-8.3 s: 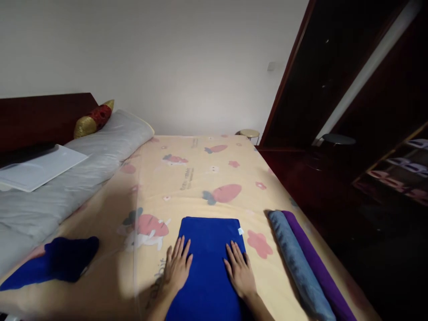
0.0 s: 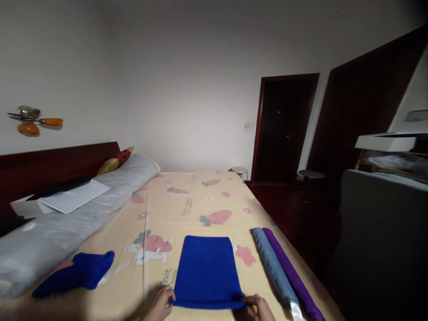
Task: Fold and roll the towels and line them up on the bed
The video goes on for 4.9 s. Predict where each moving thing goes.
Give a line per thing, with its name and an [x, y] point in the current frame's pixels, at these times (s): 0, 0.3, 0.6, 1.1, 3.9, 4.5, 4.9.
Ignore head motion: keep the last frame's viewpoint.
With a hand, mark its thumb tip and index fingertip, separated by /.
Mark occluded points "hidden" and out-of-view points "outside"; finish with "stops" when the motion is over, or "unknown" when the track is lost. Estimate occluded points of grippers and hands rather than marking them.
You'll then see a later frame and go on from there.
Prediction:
royal blue towel: [207, 272] [208, 279] stops
left hand: [165, 308]/[174, 303] [164, 320]/[172, 317] [165, 318]/[173, 311] [173, 317]/[180, 310] [170, 316]/[177, 305] outside/[208, 315] outside/[193, 306]

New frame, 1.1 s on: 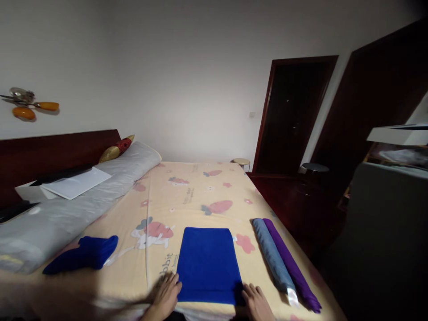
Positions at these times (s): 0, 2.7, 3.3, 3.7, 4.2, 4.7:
left hand: [175, 296]/[181, 290] [172, 295]/[178, 286] [196, 315]/[207, 295] [183, 308]/[193, 287] [175, 291]/[185, 282] [178, 296]/[182, 291]
right hand: [249, 300]/[240, 294] [251, 299]/[240, 285] [226, 309]/[215, 297] [236, 304]/[228, 294] [242, 298]/[238, 294] [245, 303]/[238, 293]

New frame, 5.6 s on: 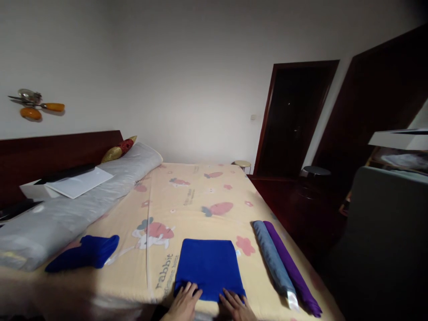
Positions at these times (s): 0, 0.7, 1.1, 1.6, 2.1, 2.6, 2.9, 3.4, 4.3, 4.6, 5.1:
royal blue towel: [209, 270] [209, 269] [209, 269] [209, 269] [209, 274] [207, 274] [208, 275] [208, 277] [209, 280] [209, 278] [208, 282]
left hand: [188, 312]/[202, 291] [176, 296]/[188, 282] [179, 287]/[188, 281] [176, 289]/[188, 281] [177, 292]/[187, 286] outside/[210, 297] [178, 308]/[193, 288] [178, 300]/[187, 289] [190, 312]/[206, 296] [182, 311]/[192, 296] [183, 317]/[196, 303]
right hand: [233, 316]/[218, 294] [246, 303]/[233, 288] [245, 299]/[239, 291] [249, 298]/[239, 290] [245, 305]/[239, 295] [237, 309]/[222, 293] [243, 312]/[233, 291] [245, 307]/[239, 291] [244, 312]/[234, 289] [244, 310]/[236, 290] [231, 315]/[223, 298]

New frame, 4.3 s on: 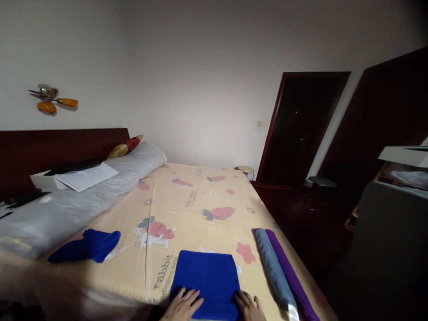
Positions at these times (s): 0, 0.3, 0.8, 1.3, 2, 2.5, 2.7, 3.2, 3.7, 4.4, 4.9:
left hand: [187, 315]/[203, 300] [179, 314]/[189, 299] [180, 320]/[193, 307] [176, 320]/[196, 293] [170, 318]/[189, 287] [173, 306]/[181, 296] [173, 303]/[180, 290] [186, 310]/[194, 288] [187, 314]/[199, 291] [181, 312]/[192, 291] [184, 311]/[198, 285]
right hand: [242, 320]/[232, 296] [241, 319]/[234, 297] outside/[221, 305] outside/[212, 293] outside/[226, 288] unknown

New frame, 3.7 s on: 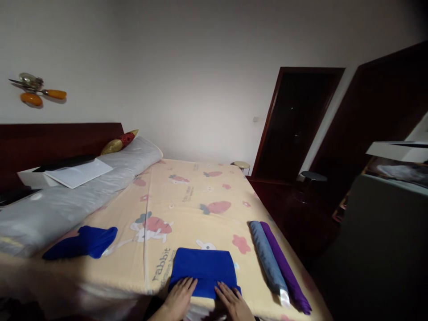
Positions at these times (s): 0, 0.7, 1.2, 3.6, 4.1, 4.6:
left hand: [185, 303]/[197, 281] [179, 302]/[190, 282] [183, 300]/[196, 276] [169, 292]/[177, 282] [168, 283]/[173, 272] [183, 293]/[194, 281]
right hand: [228, 308]/[215, 287] [232, 304]/[221, 289] [223, 298]/[215, 280] unknown

